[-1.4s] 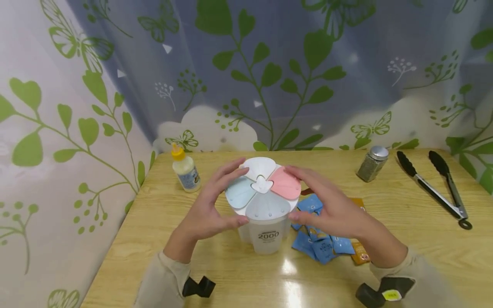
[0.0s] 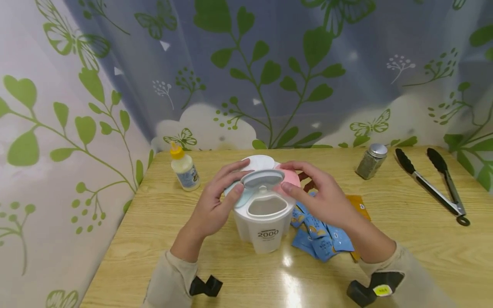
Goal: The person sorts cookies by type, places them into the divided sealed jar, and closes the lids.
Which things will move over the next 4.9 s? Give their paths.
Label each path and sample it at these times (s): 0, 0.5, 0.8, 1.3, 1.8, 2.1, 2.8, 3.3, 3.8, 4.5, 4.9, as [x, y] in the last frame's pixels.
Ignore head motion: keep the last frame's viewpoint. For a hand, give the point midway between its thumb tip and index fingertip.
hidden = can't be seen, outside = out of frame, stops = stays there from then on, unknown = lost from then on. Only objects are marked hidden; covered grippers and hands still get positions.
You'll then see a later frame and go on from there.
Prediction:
orange cookie packet: [358, 206] [358, 206] [358, 206] [358, 206] [358, 206] [356, 208] [359, 208] [361, 204] [344, 201] [314, 195] [281, 183]
right hand: [281, 175] [305, 181] [319, 189] [336, 195] [347, 197] [350, 199] [351, 203] [354, 194] [342, 191] [320, 186] [295, 179]

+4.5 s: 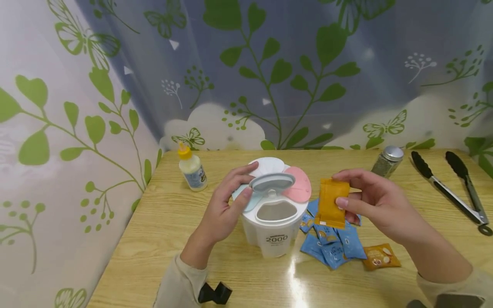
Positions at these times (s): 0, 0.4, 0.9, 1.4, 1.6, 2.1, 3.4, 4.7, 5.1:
orange cookie packet: [333, 204] [301, 192] [282, 203] hidden hidden hidden hidden hidden hidden
right hand: [333, 191] [307, 183] [290, 195] [302, 200] [311, 202] [337, 212] [364, 240] [372, 247] [376, 243]

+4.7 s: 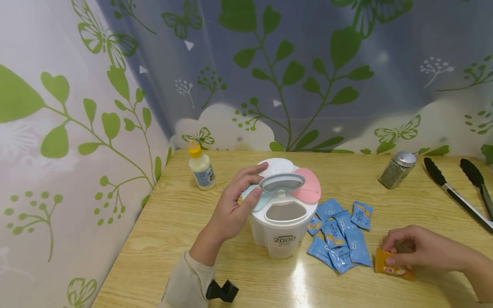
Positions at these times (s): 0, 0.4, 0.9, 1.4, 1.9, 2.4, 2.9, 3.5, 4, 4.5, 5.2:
orange cookie packet with picture: [394, 264] [394, 263] [386, 250] [370, 247] [359, 243] [345, 223] [323, 197] [295, 192] [291, 210] hidden hidden
right hand: [381, 253] [385, 248] [381, 238] [366, 233] [359, 229] [347, 212] [330, 186] [306, 186] [305, 197] [305, 189] [297, 188]

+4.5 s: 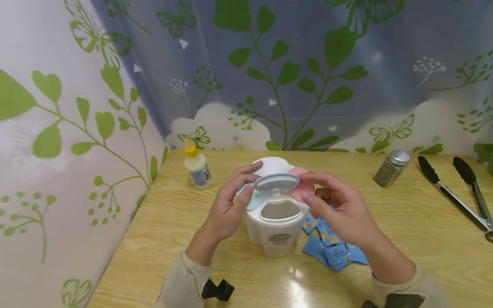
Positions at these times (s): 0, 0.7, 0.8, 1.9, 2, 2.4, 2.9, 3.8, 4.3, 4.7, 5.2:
left hand: [257, 183] [265, 192] [265, 193] [259, 187] [254, 184] [252, 182] [255, 184] [263, 191] [261, 187] [262, 187] unknown
right hand: [299, 188] [292, 187] [292, 188] [301, 182] [304, 178] [308, 188] [299, 197] [297, 188] [306, 180] [325, 187] [347, 192]

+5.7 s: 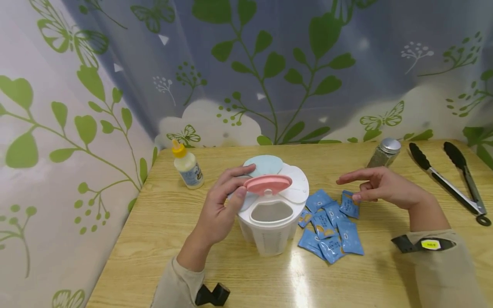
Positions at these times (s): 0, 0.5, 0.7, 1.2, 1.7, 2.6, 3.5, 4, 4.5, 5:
blue cookie packet: [350, 204] [350, 204] [351, 204] [351, 202] [346, 199] [340, 193] [295, 193] [272, 209] hidden hidden
right hand: [343, 187] [346, 190] [345, 193] [343, 195] [347, 194] [341, 190] [303, 190] [292, 201] [308, 188] [319, 188]

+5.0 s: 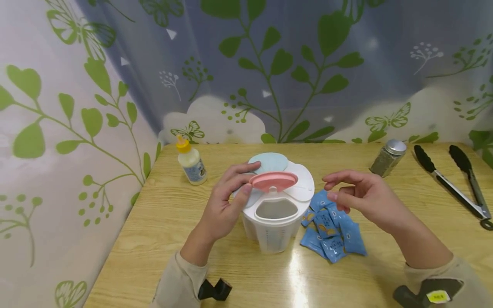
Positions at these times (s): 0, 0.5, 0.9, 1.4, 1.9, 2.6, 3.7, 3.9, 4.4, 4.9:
blue cookie packet: [337, 214] [337, 214] [337, 214] [337, 212] [339, 212] [344, 211] [341, 204] [340, 203] [329, 205] [310, 194]
right hand: [324, 187] [325, 202] [329, 206] [334, 206] [334, 207] [334, 205] [333, 197] [332, 197] [322, 198] [306, 188]

